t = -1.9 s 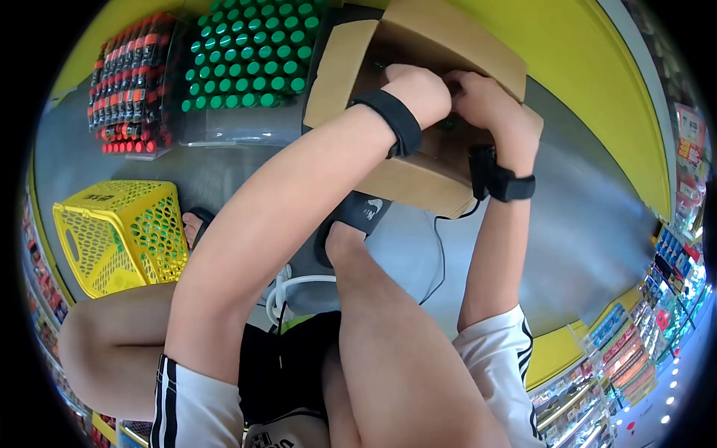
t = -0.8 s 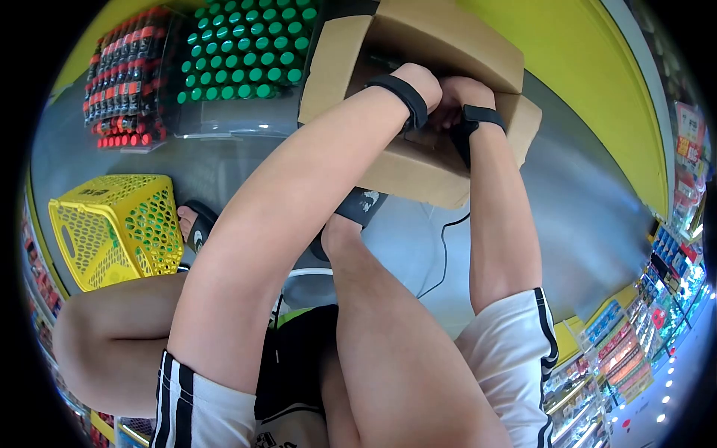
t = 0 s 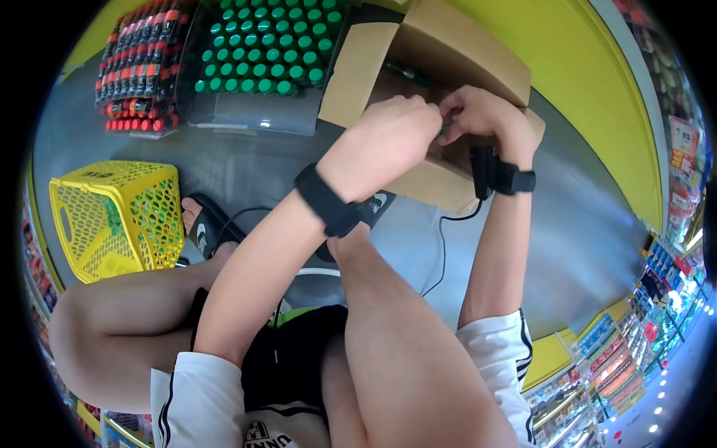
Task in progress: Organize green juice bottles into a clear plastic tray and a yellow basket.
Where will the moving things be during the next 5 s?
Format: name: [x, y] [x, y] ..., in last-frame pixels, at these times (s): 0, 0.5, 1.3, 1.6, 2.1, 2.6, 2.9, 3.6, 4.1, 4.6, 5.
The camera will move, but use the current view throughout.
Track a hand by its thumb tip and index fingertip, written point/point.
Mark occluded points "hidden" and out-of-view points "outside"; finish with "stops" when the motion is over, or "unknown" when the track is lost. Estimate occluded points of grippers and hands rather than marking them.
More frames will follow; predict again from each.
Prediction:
small green juice bottle: [444, 127] [413, 122] [383, 101] [349, 81] [288, 102] [295, 97] [298, 96] [301, 91] stops
left hand: [408, 133]/[422, 123] [385, 109]/[401, 90] [389, 119]/[378, 97] [345, 107]/[334, 72] [283, 116]/[264, 101] [305, 124]/[292, 120] [305, 120]/[299, 109] [306, 118]/[300, 104] [275, 107]/[287, 82] [394, 122]/[414, 115] [446, 109]/[448, 109]
right hand: [443, 140]/[444, 117] [419, 148]/[428, 121] [395, 139]/[404, 99] [344, 117]/[339, 51] [288, 105]/[296, 96] [297, 97]/[298, 94] [300, 96]/[297, 92] [303, 95]/[302, 93] [294, 92]/[292, 86] [429, 106]/[430, 94] [470, 99]/[459, 82]

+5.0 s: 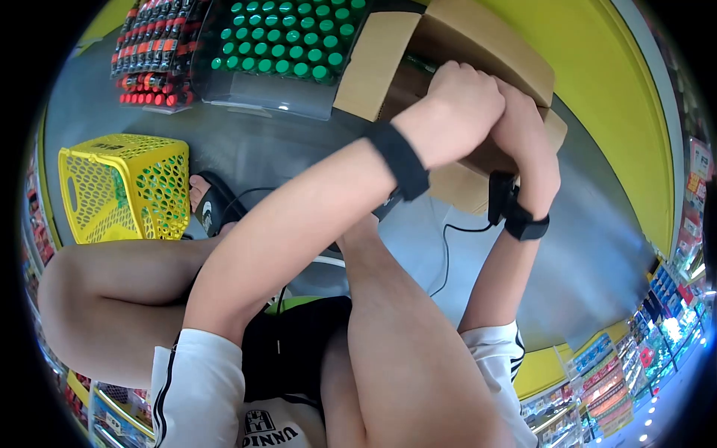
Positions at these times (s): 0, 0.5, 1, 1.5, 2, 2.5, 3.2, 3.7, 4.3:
small green juice bottle: [421, 64] hidden hidden hidden hidden [444, 92] [285, 84] [226, 89] [221, 84]
left hand: [467, 105]/[469, 105] [445, 81]/[438, 85] [433, 80]/[428, 80] [433, 86]/[427, 88] [428, 107]/[435, 96] [395, 111]/[404, 109] [281, 103]/[271, 72] [227, 97]/[209, 84] [226, 95]/[219, 81]
right hand: [491, 97]/[482, 78] [478, 89]/[459, 79] [466, 92]/[453, 82] [453, 98]/[456, 88] [470, 107]/[459, 97] [472, 114]/[461, 109] [268, 89]/[260, 66] [236, 86]/[226, 74] [228, 85]/[223, 78]

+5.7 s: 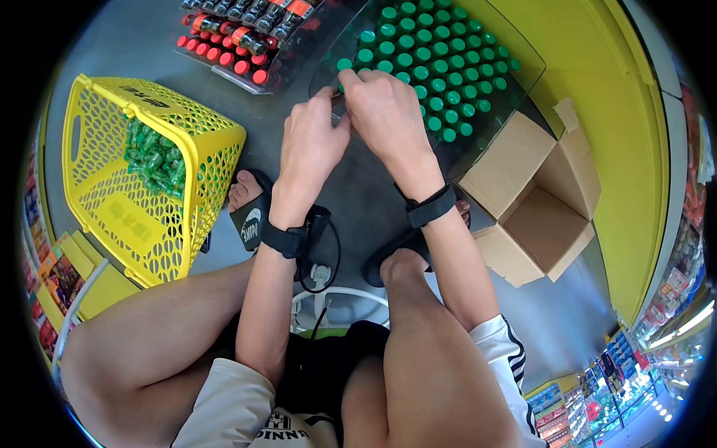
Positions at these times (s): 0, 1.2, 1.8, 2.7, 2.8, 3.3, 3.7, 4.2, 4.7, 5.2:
open cardboard box: [533, 200] [533, 200] [533, 200] [574, 231] [575, 232] [570, 216] stops
left hand: [347, 110]/[338, 95] [357, 111]/[342, 87] [362, 117]/[332, 84] [430, 171]/[428, 162] [433, 159]/[430, 150] [360, 43]/[373, 20] [237, 83]/[246, 74] [260, 54]/[272, 29] [123, 152]/[115, 126] [131, 177]/[127, 169]
right hand: [355, 95]/[353, 82] [383, 106]/[385, 102] [458, 174]/[467, 148] [540, 231]/[547, 213] [536, 233]/[544, 214] [464, 198]/[483, 161] [385, 179]/[375, 138] [194, 144]/[170, 110] [164, 142]/[155, 110] [126, 172]/[107, 171]

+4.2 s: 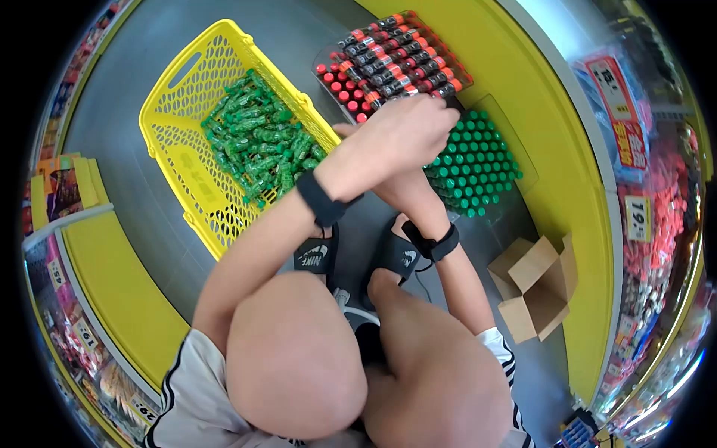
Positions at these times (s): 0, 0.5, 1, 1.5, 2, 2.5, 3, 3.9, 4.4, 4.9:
small green juice bottle: hidden hidden hidden hidden [277, 133] [269, 131] [259, 126] [445, 157] [455, 187] [436, 183]
left hand: [433, 138]/[438, 128] [324, 127]/[318, 104] [251, 142]/[244, 134] [258, 141]/[265, 127] [265, 131]/[269, 124] [252, 144]/[256, 130] [234, 147]/[239, 124] [405, 161]/[413, 143] [423, 192]/[431, 175] [427, 209]/[417, 196]
right hand: [351, 156]/[348, 125] [322, 140]/[325, 113] [272, 137]/[253, 123] [289, 136]/[288, 126] [288, 138]/[283, 126] [284, 137]/[287, 128] [270, 128]/[267, 113] [460, 168]/[456, 149] [459, 194]/[466, 184] [437, 187]/[443, 180]

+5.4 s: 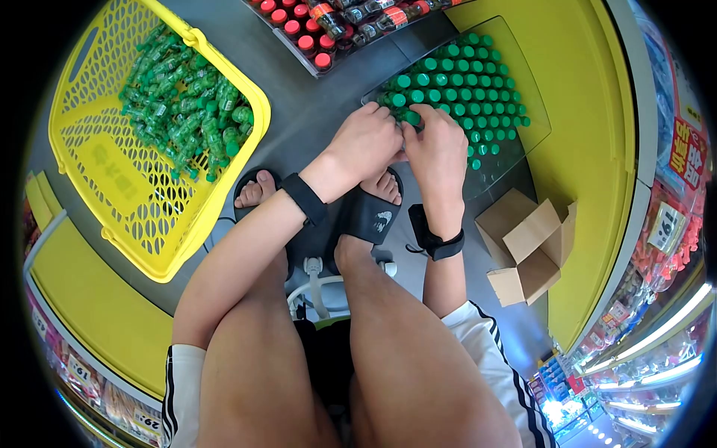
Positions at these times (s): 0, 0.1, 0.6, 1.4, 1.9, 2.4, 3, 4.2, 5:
left hand: [394, 148]/[384, 138] [394, 148]/[384, 138] [399, 149]/[387, 138] [398, 149]/[387, 136] [402, 148]/[389, 132] [378, 150]/[381, 136] [175, 139]/[178, 106] [196, 81]/[197, 53] [191, 87]/[188, 54]
right hand: [409, 122]/[416, 109] [409, 123]/[416, 110] [409, 124]/[415, 109] [407, 119]/[417, 107] [407, 121]/[416, 107] [415, 100]/[423, 93] [212, 133]/[211, 119] [196, 71]/[206, 64] [172, 67]/[182, 57]

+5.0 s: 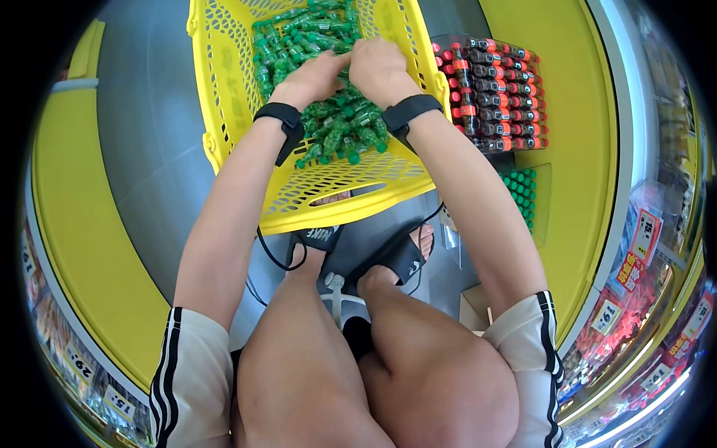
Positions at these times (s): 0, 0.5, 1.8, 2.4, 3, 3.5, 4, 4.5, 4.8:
small green juice bottle: [345, 74] [376, 68] [494, 239] [476, 218] [471, 216] stops
left hand: [337, 81]/[353, 54] [346, 70]/[367, 49] [472, 224]/[479, 220] [455, 229]/[452, 218] stops
right hand: [356, 58]/[362, 56] [401, 87]/[405, 81] [494, 245]/[505, 237] [478, 223]/[487, 215] [474, 222]/[483, 213] stops

